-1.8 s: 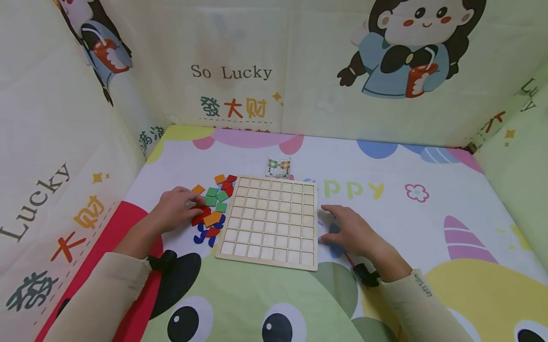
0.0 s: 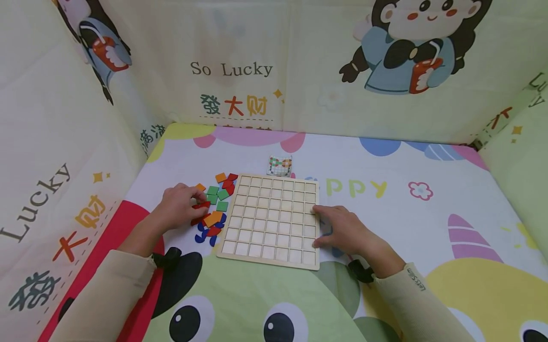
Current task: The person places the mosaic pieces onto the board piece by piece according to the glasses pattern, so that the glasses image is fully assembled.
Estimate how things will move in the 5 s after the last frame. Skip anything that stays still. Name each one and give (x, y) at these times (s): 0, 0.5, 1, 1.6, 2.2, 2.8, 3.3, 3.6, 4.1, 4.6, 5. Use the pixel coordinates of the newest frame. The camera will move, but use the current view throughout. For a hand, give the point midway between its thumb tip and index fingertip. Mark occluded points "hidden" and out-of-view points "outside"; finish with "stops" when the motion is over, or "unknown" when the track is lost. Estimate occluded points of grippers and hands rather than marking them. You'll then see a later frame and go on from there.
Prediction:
red quarter-circle tile: (201, 204) (223, 197) (236, 189) (242, 188) stops
left hand: (203, 208) (221, 200) (237, 192) (242, 191) (242, 191) (241, 190) (221, 188) (211, 191) (194, 201) (192, 210) (194, 210)

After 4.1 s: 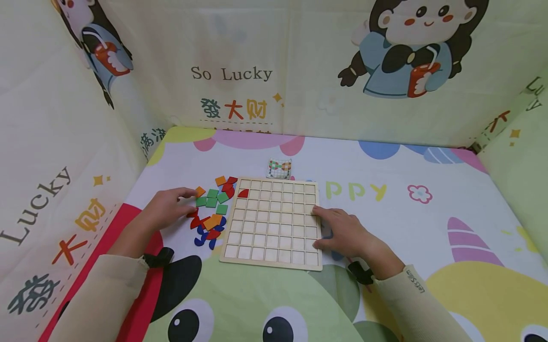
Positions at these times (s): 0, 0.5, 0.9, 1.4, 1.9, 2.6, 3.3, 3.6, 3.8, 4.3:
green square tile: (201, 201) (201, 201) (201, 201) (201, 201) (201, 201) (201, 200) (227, 193) (242, 191) (248, 193) (253, 193)
left hand: (193, 204) (191, 213) (193, 213) (197, 213) (199, 203) (202, 200) (229, 195) (245, 194) (251, 194) (255, 195)

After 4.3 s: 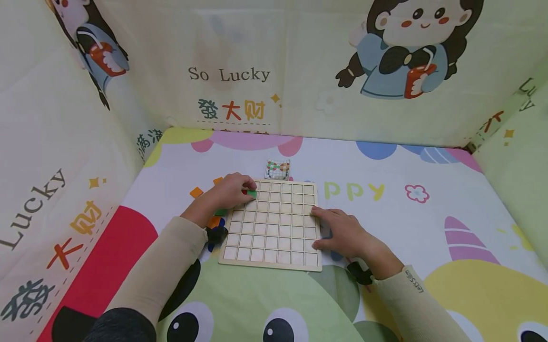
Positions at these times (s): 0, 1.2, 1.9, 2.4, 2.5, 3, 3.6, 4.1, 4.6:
left hand: (254, 196) (248, 192) (218, 200) (207, 206) (207, 205) (211, 199) (223, 190) (221, 189) (217, 191)

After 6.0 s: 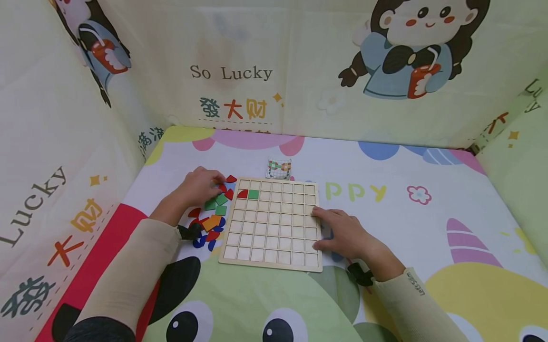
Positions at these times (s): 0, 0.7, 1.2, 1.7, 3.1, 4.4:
red quarter-circle tile: (223, 188) (223, 186) (237, 188) (251, 192) (265, 195) (264, 196)
left hand: (220, 188) (221, 186) (236, 189) (251, 194) (262, 196) (220, 184)

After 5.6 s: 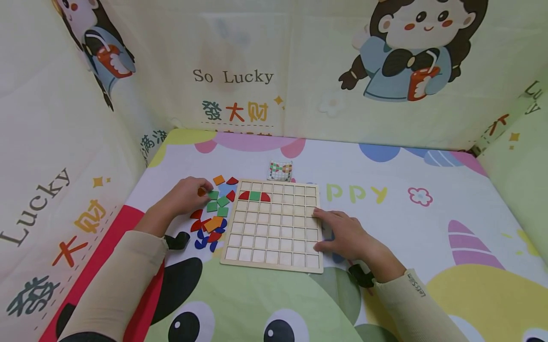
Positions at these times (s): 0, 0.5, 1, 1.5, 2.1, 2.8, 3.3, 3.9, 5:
green square tile: (213, 195) (213, 194) (220, 193) (237, 201) (253, 206) (261, 207) stops
left hand: (208, 197) (209, 196) (217, 195) (235, 204) (251, 208) (260, 209) (262, 208) (264, 210) (234, 199)

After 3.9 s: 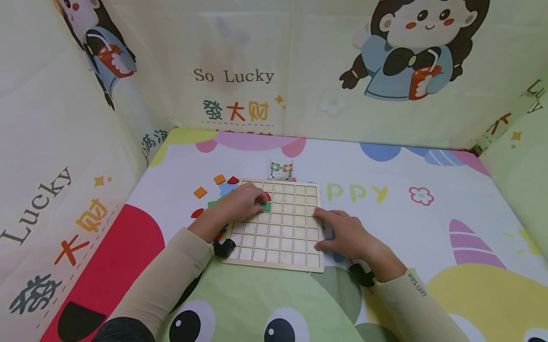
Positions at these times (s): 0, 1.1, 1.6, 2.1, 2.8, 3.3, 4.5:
green square tile: hidden hidden hidden (213, 205) (214, 201) (220, 198) (237, 204)
left hand: (264, 209) (235, 198) (219, 203) (217, 211) (220, 205) (222, 201) (236, 207)

